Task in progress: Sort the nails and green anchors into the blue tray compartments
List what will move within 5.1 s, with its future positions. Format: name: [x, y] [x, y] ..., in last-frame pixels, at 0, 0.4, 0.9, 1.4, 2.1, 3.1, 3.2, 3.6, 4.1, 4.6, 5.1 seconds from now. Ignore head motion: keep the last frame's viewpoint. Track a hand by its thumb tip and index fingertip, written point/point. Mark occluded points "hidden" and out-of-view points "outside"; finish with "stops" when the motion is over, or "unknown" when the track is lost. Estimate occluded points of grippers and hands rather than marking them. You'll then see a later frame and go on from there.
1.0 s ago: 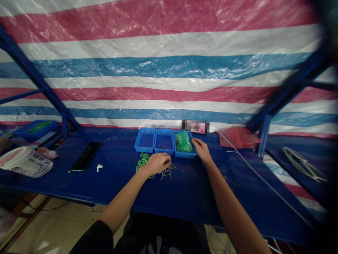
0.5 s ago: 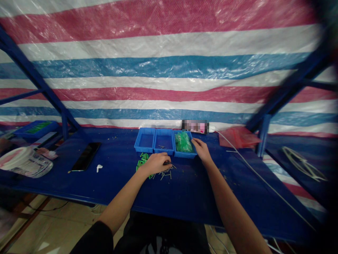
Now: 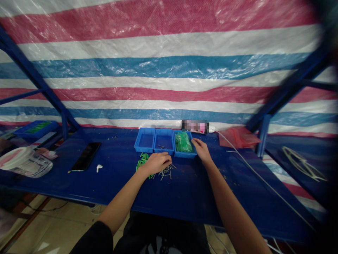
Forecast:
silver nail: hidden [167, 150] [164, 143] hidden hidden hidden hidden hidden hidden hidden hidden
silver nail: hidden hidden hidden hidden hidden [176, 159] [174, 156] [166, 145] [165, 147] hidden hidden
left hand: [171, 162]/[171, 163] [167, 146]/[168, 148] [160, 141]/[162, 141] [165, 147]/[166, 145] [176, 167]/[176, 166] [177, 158]/[177, 159] [175, 155]/[175, 155] [167, 146]/[167, 144] [164, 147]/[165, 145] [170, 158]/[173, 155] [168, 164]/[170, 163]

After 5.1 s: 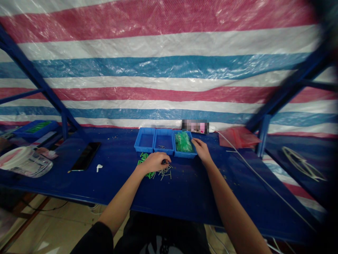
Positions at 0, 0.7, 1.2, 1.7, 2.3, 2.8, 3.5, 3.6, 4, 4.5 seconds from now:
silver nail: hidden hidden [168, 163] [169, 148] [166, 145] hidden hidden hidden hidden hidden
left hand: [168, 164]/[170, 163] [165, 163]/[164, 164] [168, 162]/[169, 163] [168, 149]/[169, 148] [165, 147]/[166, 143] [166, 147]/[165, 143] [172, 175]/[171, 170] [172, 174]/[171, 171] [173, 170]/[171, 169] [172, 164]/[171, 164]

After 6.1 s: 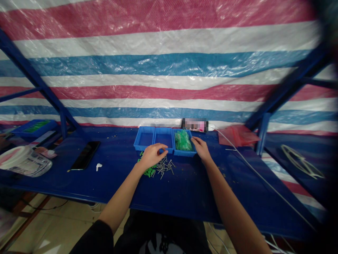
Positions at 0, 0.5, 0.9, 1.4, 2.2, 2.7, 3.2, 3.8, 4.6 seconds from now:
silver nail: hidden hidden hidden [175, 160] [164, 141] hidden hidden hidden hidden
left hand: [167, 152]/[168, 148] [175, 165]/[176, 162] [174, 164]/[174, 165] [175, 158]/[176, 158] [163, 143]/[164, 140] [165, 144]/[165, 140] [171, 158]/[174, 155] [172, 168]/[175, 169] [173, 172]/[174, 171]

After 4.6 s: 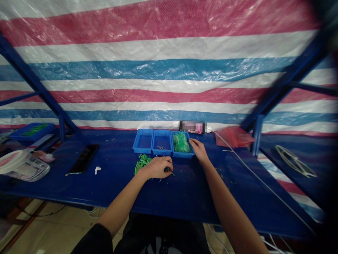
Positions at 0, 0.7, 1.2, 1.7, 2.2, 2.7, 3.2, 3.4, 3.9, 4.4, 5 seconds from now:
silver nail: [173, 174] [173, 157] [167, 148] hidden hidden hidden hidden hidden hidden hidden hidden
left hand: [171, 173]/[172, 172] [172, 157]/[173, 154] [166, 150]/[165, 148] [159, 147]/[160, 145] [170, 165]/[171, 162] [170, 169]/[169, 165] [170, 168]/[168, 167] [170, 169]/[168, 166] [170, 171]/[168, 167] [171, 171]/[169, 167] [169, 158]/[168, 157]

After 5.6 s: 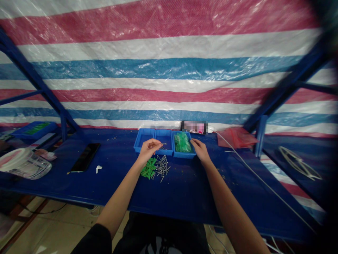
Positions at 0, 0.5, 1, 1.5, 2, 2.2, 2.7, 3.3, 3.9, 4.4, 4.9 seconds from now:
silver nail: hidden hidden hidden hidden hidden hidden hidden [167, 154] [157, 140] hidden hidden
left hand: [162, 144]/[161, 144] [160, 148]/[161, 146] [174, 168]/[174, 165] [169, 157]/[172, 150] [172, 163]/[171, 160] [171, 168]/[169, 167] [170, 167]/[170, 168] [167, 150]/[166, 152] [152, 139]/[152, 141] [164, 146]/[163, 146] [171, 166]/[170, 165]
right hand: [191, 140]/[189, 139] [190, 140]/[189, 139] [202, 138]/[203, 137] [202, 138]/[201, 136] [193, 141]/[192, 138] [192, 142]/[189, 140] [192, 142]/[190, 140] [204, 134]/[199, 137] [213, 138]/[209, 142] [212, 138]/[208, 141] [204, 137]/[197, 138]

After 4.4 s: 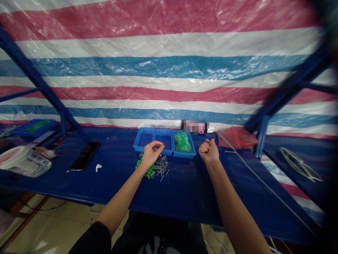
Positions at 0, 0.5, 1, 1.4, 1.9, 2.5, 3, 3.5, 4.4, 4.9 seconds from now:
silver nail: hidden hidden hidden hidden hidden [170, 168] [168, 152] [160, 144] hidden hidden
left hand: [164, 145]/[163, 145] [171, 166]/[170, 165] [168, 163]/[167, 164] [168, 164]/[167, 165] [169, 166]/[167, 167] [168, 166]/[167, 167] [170, 150]/[168, 152] [160, 141]/[160, 143] [172, 172]/[171, 170] [170, 171]/[170, 169]
right hand: [213, 138]/[209, 141] [205, 137]/[198, 138] [200, 137]/[193, 138] [201, 136]/[195, 137] stops

